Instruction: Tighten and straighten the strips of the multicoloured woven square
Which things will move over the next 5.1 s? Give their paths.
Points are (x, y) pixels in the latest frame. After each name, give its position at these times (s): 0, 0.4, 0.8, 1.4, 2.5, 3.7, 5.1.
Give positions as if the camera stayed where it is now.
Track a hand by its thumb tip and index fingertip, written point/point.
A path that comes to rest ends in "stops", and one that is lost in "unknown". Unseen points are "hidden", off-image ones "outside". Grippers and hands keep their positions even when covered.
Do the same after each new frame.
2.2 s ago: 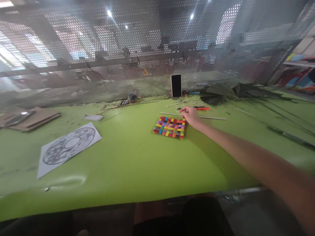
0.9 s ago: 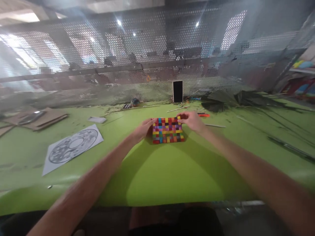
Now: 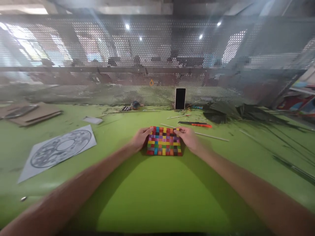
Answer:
multicoloured woven square: (164, 141) (165, 143) (165, 143) (166, 150) (165, 140) (163, 129) (160, 133)
left hand: (156, 127)/(157, 132) (157, 130)/(155, 137) (157, 129)/(157, 135) (161, 136)/(160, 141) (158, 138)/(159, 133) (156, 129)/(154, 129) (156, 127)/(159, 128)
right hand: (174, 131)/(173, 131) (172, 133)/(172, 132) (171, 134)/(171, 132) (169, 136)/(169, 136) (175, 129)/(176, 126) (171, 133)/(171, 135) (170, 135)/(170, 127)

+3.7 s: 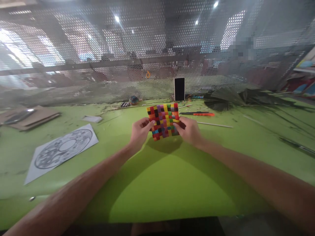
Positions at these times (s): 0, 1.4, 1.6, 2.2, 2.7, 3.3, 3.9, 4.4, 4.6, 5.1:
multicoloured woven square: (164, 121) (161, 126) (161, 128) (161, 132) (162, 136) (165, 131) (169, 130) (170, 131) (165, 125) (158, 123)
left hand: (157, 122)/(155, 122) (157, 119)/(160, 120) (159, 120)/(160, 122) (162, 127)/(163, 128) (167, 136)/(166, 134) (164, 129)/(163, 129) (163, 129)/(163, 128) (164, 131)/(163, 129) (159, 125)/(156, 124) (150, 119)/(148, 116)
right hand: (173, 124)/(173, 126) (172, 127)/(171, 119) (170, 127)/(169, 123) (170, 121)/(166, 127) (163, 135)/(161, 129) (165, 128)/(170, 123) (177, 114)/(181, 126) unknown

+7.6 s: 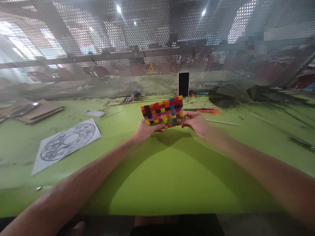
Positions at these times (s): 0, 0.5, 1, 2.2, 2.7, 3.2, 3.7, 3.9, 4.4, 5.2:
multicoloured woven square: (163, 113) (164, 109) (169, 111) (169, 116) (170, 117) (171, 118) (164, 115) (164, 115) (168, 117) (170, 119)
left hand: (165, 124)/(163, 119) (162, 120)/(161, 118) (158, 119)/(162, 119) (170, 128)/(165, 121) (172, 129)/(168, 122) (171, 127)/(169, 122) (164, 121)/(161, 117) (164, 121)/(161, 116) (167, 124)/(165, 120) (171, 127)/(168, 121)
right hand: (176, 122)/(178, 120) (177, 117)/(176, 116) (180, 114)/(179, 116) (172, 124)/(174, 119) (172, 125)/(172, 121) (169, 127)/(170, 120) (175, 122)/(174, 120) (173, 122)/(174, 119) (172, 124)/(173, 117) (169, 129)/(171, 120)

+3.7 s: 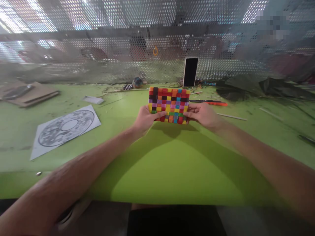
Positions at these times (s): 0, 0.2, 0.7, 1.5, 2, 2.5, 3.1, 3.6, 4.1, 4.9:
multicoloured woven square: (169, 106) (169, 105) (172, 108) (175, 110) (177, 108) (179, 109) (172, 108) (171, 109) (171, 108) (173, 105)
left hand: (168, 112)/(165, 107) (168, 112)/(165, 107) (172, 115)/(169, 111) (176, 118)/(172, 112) (168, 115)/(167, 115) (168, 116)/(169, 116) (166, 113)/(166, 115) (165, 114)/(164, 108) (159, 114)/(157, 101) (161, 112)/(153, 97)
right hand: (180, 114)/(179, 111) (178, 113)/(179, 111) (177, 115)/(178, 108) (174, 120)/(176, 111) (176, 115)/(178, 111) (176, 116)/(180, 111) (185, 113)/(184, 110) (184, 115)/(184, 111) (183, 114)/(184, 110) (184, 112)/(185, 107)

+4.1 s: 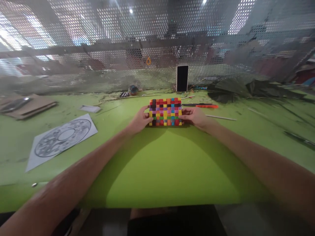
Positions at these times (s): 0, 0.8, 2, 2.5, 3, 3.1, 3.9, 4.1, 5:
multicoloured woven square: (165, 112) (167, 109) (162, 106) (156, 121) (159, 121) (160, 124) (162, 125) stops
left hand: (155, 118)/(152, 106) (156, 116)/(148, 102) (163, 120)/(161, 120) (152, 116)/(152, 112) (148, 105)/(152, 109) (154, 112)/(155, 112) (158, 118)/(157, 115) stops
right hand: (177, 117)/(178, 114) (178, 115)/(178, 111) (175, 115)/(177, 116) (175, 119)/(173, 113) (174, 116)/(174, 113) (174, 117)/(173, 113) (175, 118)/(171, 113) (172, 119)/(171, 116) (175, 118)/(174, 115)

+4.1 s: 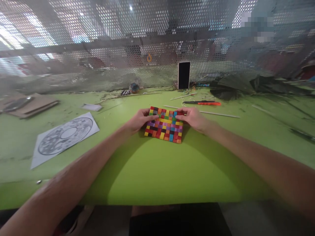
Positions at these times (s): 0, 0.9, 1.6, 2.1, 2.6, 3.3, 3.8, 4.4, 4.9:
multicoloured woven square: (165, 125) (165, 123) (165, 124) (165, 127) (167, 109) (164, 105) (163, 106) stops
left hand: (161, 117)/(160, 114) (160, 115)/(159, 113) (162, 117)/(161, 114) (163, 118)/(160, 115) (151, 101)/(155, 104) (165, 121)/(163, 121) (165, 122)/(163, 122) (165, 121)/(162, 120) (165, 121)/(164, 117)
right hand: (174, 117)/(173, 114) (177, 116)/(176, 113) (176, 119)/(178, 117) (176, 119)/(178, 122) (181, 107)/(183, 109) (179, 110)/(183, 108) (178, 112)/(180, 113) (177, 114)/(181, 113) (177, 114)/(180, 115)

